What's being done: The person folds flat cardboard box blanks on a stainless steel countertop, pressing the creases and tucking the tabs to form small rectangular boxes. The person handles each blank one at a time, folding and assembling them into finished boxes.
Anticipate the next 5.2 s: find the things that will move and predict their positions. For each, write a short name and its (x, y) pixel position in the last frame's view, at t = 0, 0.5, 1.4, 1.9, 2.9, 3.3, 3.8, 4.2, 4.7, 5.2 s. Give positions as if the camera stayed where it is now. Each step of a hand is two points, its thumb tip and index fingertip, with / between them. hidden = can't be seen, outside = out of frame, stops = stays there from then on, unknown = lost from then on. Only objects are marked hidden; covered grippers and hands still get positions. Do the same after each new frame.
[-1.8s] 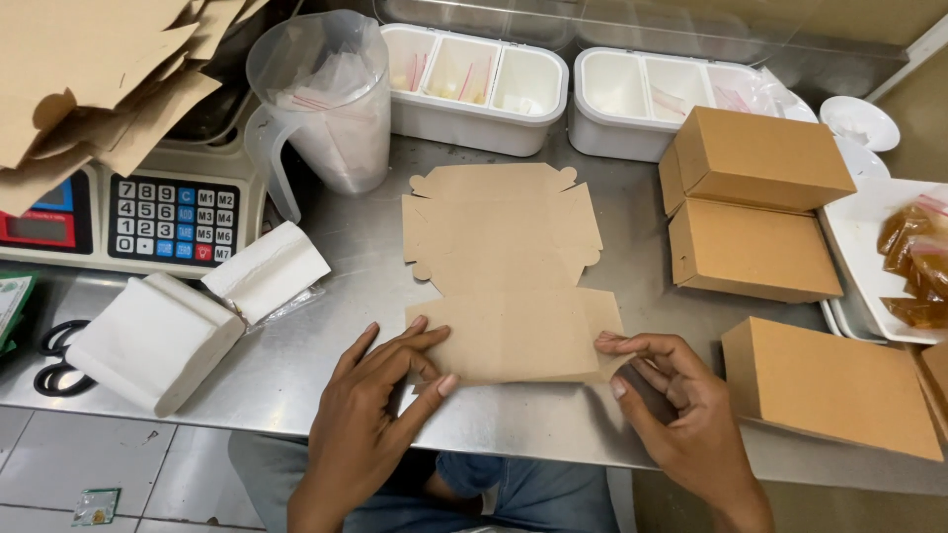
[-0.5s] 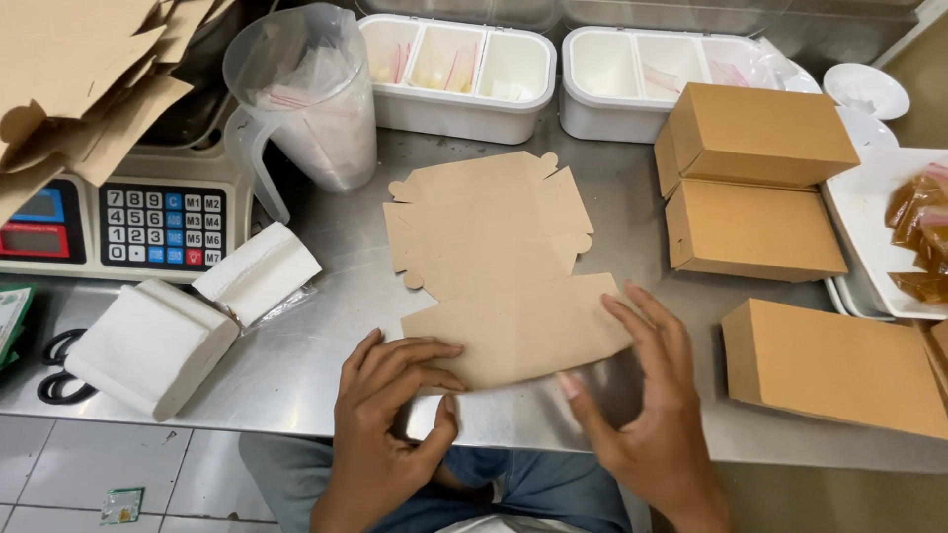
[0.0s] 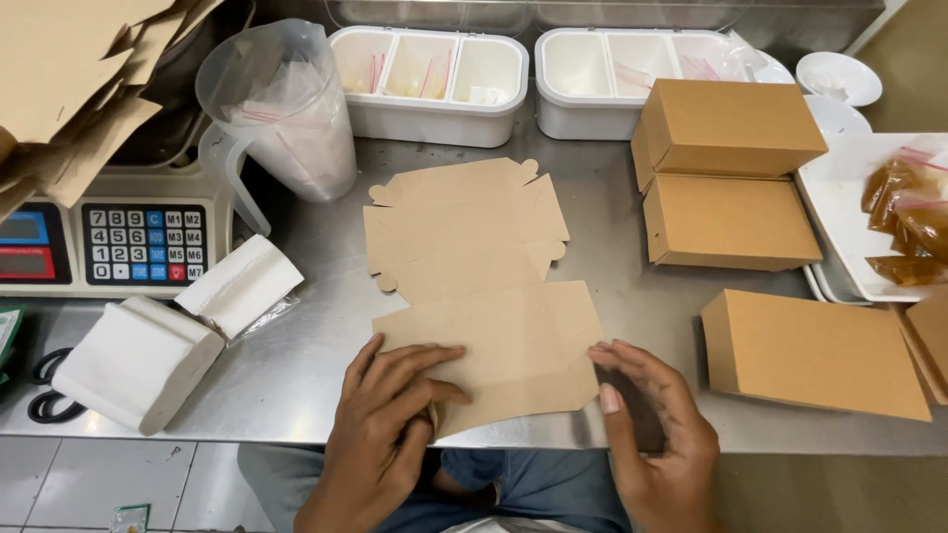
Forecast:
flat brown cardboard box blank: (477, 290) (470, 288) (463, 277) (458, 276) (452, 277) (453, 279) (448, 277) (450, 275) (454, 276) (456, 281)
left hand: (416, 417)/(464, 410) (490, 402)/(511, 349) (458, 357)/(457, 300) (448, 361)/(492, 204) stops
right hand: (609, 395)/(611, 350) (604, 359)/(607, 314) (519, 362)/(497, 341) (478, 357)/(478, 294) (499, 315)/(493, 258) (509, 294)/(501, 248) (483, 372)/(462, 281) (485, 355)/(470, 275) (505, 308)/(492, 256) (517, 287)/(508, 240)

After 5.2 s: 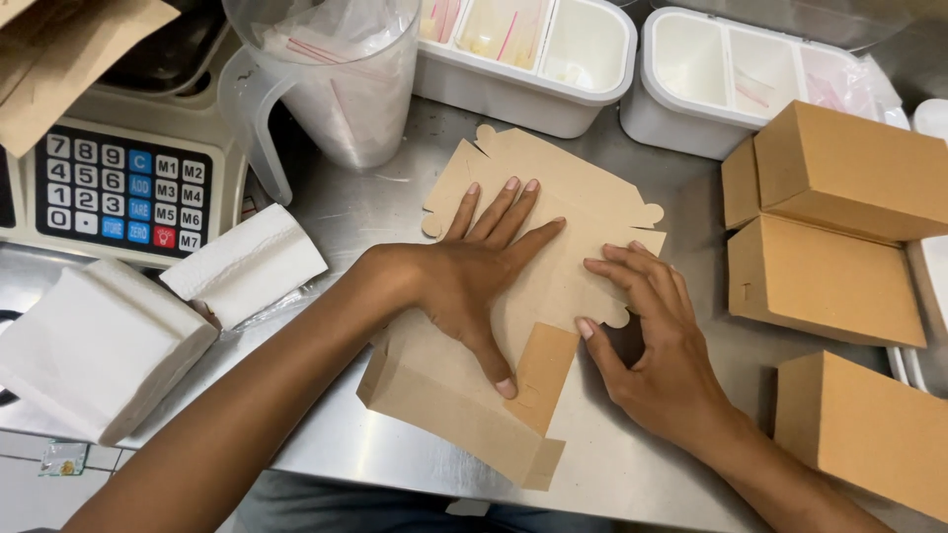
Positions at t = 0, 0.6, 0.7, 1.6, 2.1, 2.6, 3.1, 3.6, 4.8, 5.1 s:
left hand: (501, 405)/(562, 218) (500, 404)/(562, 217) (500, 404)/(562, 217) (501, 406)/(562, 218) (500, 405)/(561, 218) (500, 405)/(562, 219) (499, 406)/(561, 219) (497, 406)/(561, 217) (521, 375)/(556, 196) (524, 394)/(552, 218)
right hand: (587, 324)/(587, 266) (537, 427)/(542, 309) (540, 423)/(544, 307) (569, 349)/(571, 283) (575, 334)/(573, 278) (539, 423)/(551, 295) (549, 401)/(557, 291) (569, 353)/(576, 279) (552, 421)/(553, 337) (544, 423)/(547, 328)

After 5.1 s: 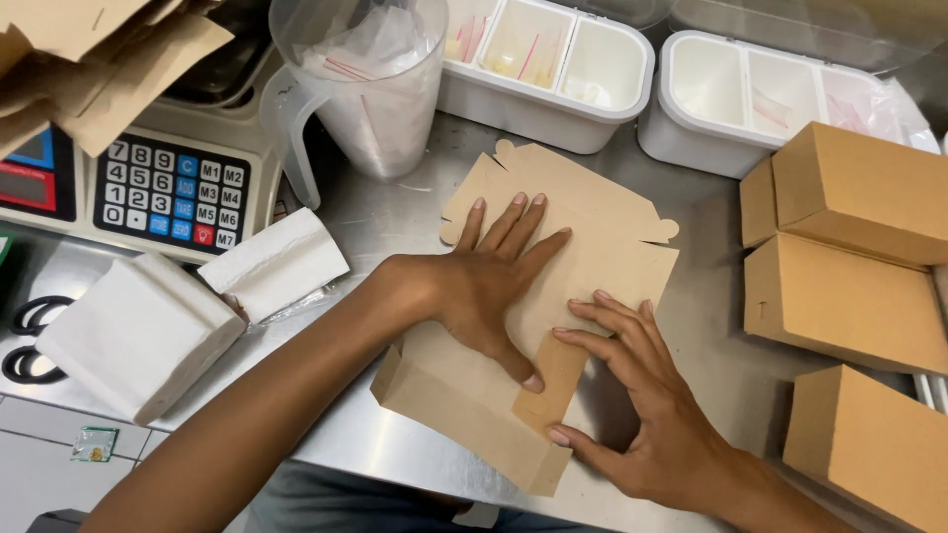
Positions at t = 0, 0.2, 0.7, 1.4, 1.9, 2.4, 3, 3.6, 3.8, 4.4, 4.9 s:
flat brown cardboard box blank: (527, 311) (529, 308) (530, 305) (530, 313) (539, 321) (560, 345) (568, 343) (573, 338) (572, 338) (578, 342) (581, 340)
left hand: (531, 401)/(566, 231) (531, 398)/(567, 230) (529, 335)/(544, 215) (460, 314)/(442, 290) (465, 360)/(496, 301) (506, 368)/(538, 317) (497, 412)/(569, 240) (493, 403)/(567, 243) (499, 387)/(569, 243) (508, 331)/(568, 241) (487, 424)/(570, 247)
right hand: (549, 431)/(555, 337) (550, 430)/(558, 330) (576, 365)/(581, 300) (606, 335)/(575, 328) (520, 298)/(520, 241) (517, 381)/(537, 261) (530, 387)/(552, 275) stops

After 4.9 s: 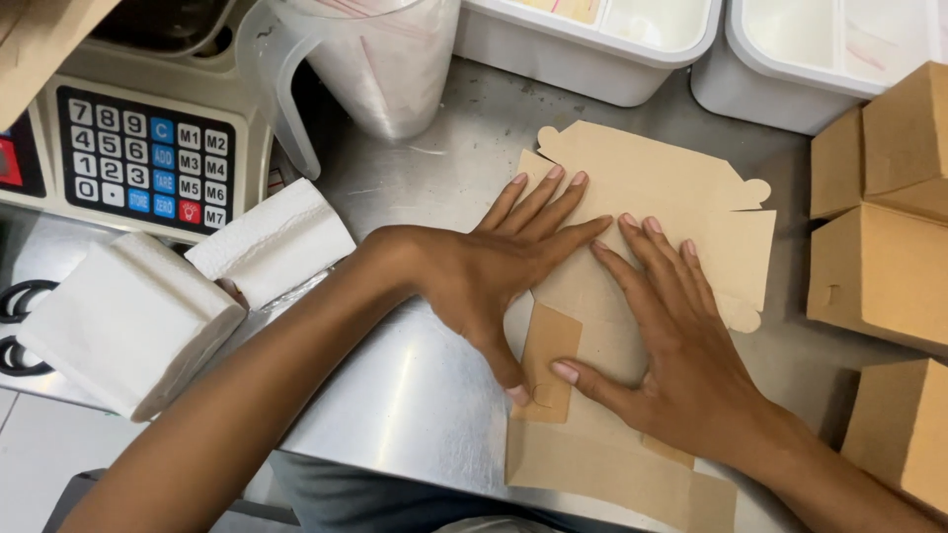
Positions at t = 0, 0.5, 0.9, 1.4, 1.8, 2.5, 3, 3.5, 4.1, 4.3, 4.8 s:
left hand: (515, 413)/(611, 214) (513, 424)/(610, 217) (519, 397)/(612, 214) (531, 346)/(615, 217) (539, 316)/(611, 214) (548, 376)/(610, 213) (510, 424)/(616, 217) (514, 406)/(609, 215) (534, 351)/(610, 210) (541, 339)/(614, 213) (542, 309)/(608, 212)

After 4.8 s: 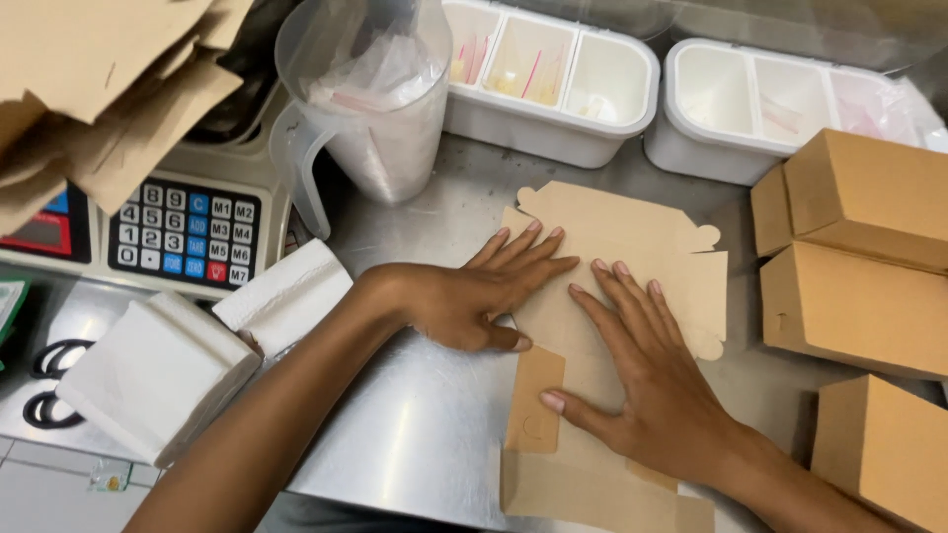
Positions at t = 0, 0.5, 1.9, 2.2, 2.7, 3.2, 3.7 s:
flat brown cardboard box blank: (598, 361) (610, 365) (583, 293) (560, 300) (525, 348) (513, 374) (521, 387)
left hand: (527, 348)/(578, 260) (526, 341)/(568, 277) (500, 187)/(504, 175) (508, 198)/(507, 188) (507, 311)/(512, 243) (474, 259)/(445, 178) (591, 353)/(592, 251)
right hand: (548, 399)/(572, 288) (671, 422)/(604, 373) (730, 356)/(684, 350) (711, 329)/(664, 352) (661, 320)/(652, 306) (631, 344)/(642, 329) (632, 352)/(634, 299)

